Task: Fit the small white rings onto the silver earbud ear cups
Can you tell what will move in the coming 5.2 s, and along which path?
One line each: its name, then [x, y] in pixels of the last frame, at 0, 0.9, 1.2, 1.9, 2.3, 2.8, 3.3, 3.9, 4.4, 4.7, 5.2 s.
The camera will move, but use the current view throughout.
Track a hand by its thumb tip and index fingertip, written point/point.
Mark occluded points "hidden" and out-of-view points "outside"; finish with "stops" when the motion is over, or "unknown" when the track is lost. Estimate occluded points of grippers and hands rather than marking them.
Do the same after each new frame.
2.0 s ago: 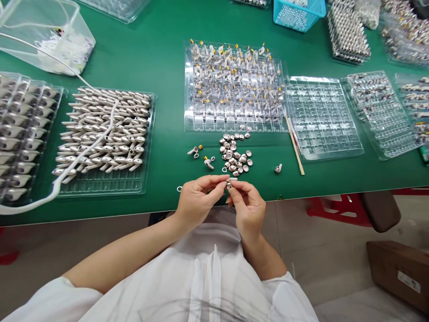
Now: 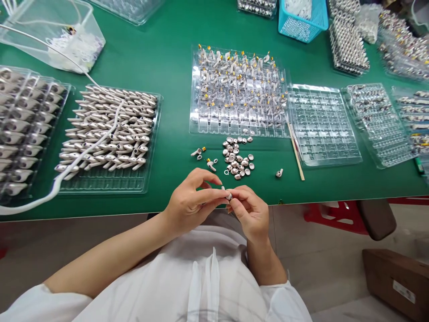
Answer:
silver earbud with white ring: [229, 196] [229, 200] [229, 200] [226, 201] [225, 200] [225, 200] [224, 201] [223, 202] stops
left hand: [223, 196]/[231, 196] [223, 202]/[231, 202] [222, 201]/[231, 202] [220, 201]/[228, 202] [219, 201]/[226, 202] [219, 201]/[225, 202] [219, 200]/[225, 202] [217, 202]/[223, 204] [214, 203]/[220, 207] [214, 204]/[221, 207] [216, 205]/[225, 207]
right hand: [232, 200]/[227, 193] [232, 203]/[229, 196] [230, 203]/[228, 195] [228, 205]/[228, 195] [227, 205]/[227, 195] [227, 203]/[226, 195] [227, 205]/[227, 196] [225, 208]/[222, 197] [224, 207]/[218, 200] [225, 209]/[218, 200] [227, 209]/[221, 200]

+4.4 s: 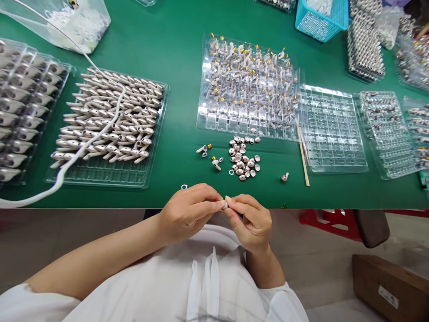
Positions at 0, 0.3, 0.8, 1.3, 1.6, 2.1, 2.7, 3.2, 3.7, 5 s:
left hand: [219, 205]/[226, 210] [219, 207]/[226, 210] [222, 208]/[230, 211] [217, 201]/[230, 199] stops
right hand: [228, 210]/[224, 203] [229, 212]/[224, 203] [231, 212]/[227, 202] [230, 209]/[224, 203] [229, 205]/[223, 200] [224, 208]/[221, 195] [229, 207]/[223, 197] [229, 207]/[222, 200] [227, 207]/[221, 197] [230, 207]/[223, 193]

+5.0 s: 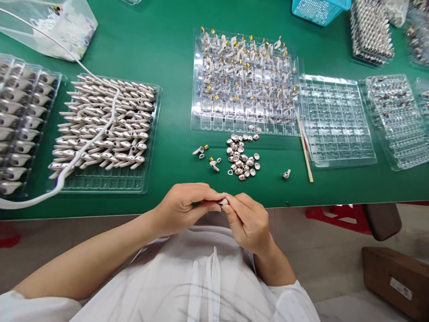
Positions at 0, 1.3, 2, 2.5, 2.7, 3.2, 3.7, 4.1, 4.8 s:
left hand: [221, 203]/[229, 200] [212, 213]/[229, 209] [214, 206]/[227, 206] [219, 199]/[226, 197] [220, 201]/[227, 201] [222, 205]/[228, 204] [219, 207]/[229, 207] [218, 208]/[230, 206] [216, 208]/[228, 206]
right hand: [229, 209]/[221, 195] [226, 212]/[219, 203] [224, 207]/[217, 207] [228, 207]/[224, 188] [230, 206]/[225, 190] [230, 208]/[228, 194] [232, 210]/[228, 201] stops

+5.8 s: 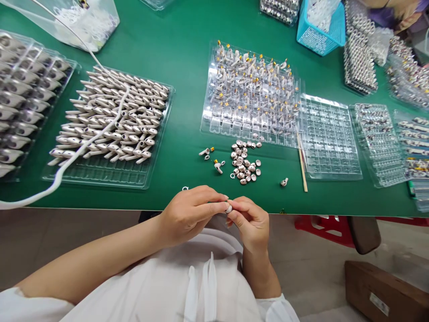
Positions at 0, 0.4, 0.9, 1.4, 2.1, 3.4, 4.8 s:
left hand: [217, 209]/[229, 209] [216, 208]/[228, 209] [217, 210]/[229, 211] [216, 210]/[228, 211] [215, 211]/[228, 211] [221, 208]/[234, 202] [229, 219]/[229, 207]
right hand: [229, 213]/[230, 205] [229, 214]/[230, 206] [229, 215]/[229, 207] [229, 217]/[227, 207] [228, 215]/[224, 204] [228, 210]/[224, 197] [232, 223]/[224, 210]

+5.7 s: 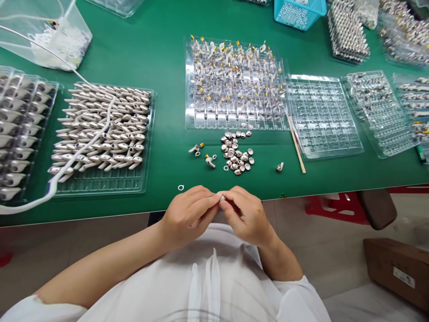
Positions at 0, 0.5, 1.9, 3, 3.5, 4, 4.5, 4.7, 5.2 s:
silver earbud with white ring: [222, 198] [222, 197] [222, 195] [225, 202] [226, 204] [226, 208] [215, 228] [212, 229] [212, 210]
left hand: [217, 202]/[224, 202] [217, 202]/[225, 199] [215, 200]/[226, 199] [225, 205]/[220, 194] [228, 208]/[224, 201] [229, 208]/[227, 211] [218, 229]/[215, 232] [213, 226]/[211, 231] [211, 211]/[211, 211]
right hand: [224, 203]/[216, 199] [223, 203]/[214, 198] [223, 201]/[218, 203] [230, 209]/[225, 192] [231, 212]/[225, 195] [231, 214]/[225, 198] [217, 234]/[208, 222] [212, 231]/[205, 222] [214, 213]/[210, 211]

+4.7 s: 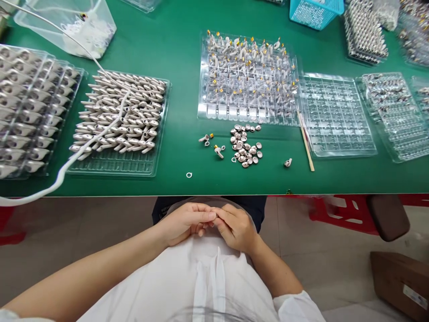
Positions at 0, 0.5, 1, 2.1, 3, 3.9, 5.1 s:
silver earbud with white ring: [217, 217] [218, 200] [218, 198] [219, 198] [219, 201] [221, 213] [212, 196]
left hand: [219, 215]/[216, 220] [217, 200]/[217, 201] [218, 199]/[217, 201] [221, 195]/[220, 203] [220, 196]/[218, 215] [220, 209]/[220, 219] [212, 201]/[219, 194]
right hand: [217, 219]/[210, 210] [219, 204]/[215, 202] [219, 200]/[215, 205] [221, 196]/[219, 210] [220, 198]/[212, 212] [224, 220]/[220, 201] [222, 202]/[213, 190]

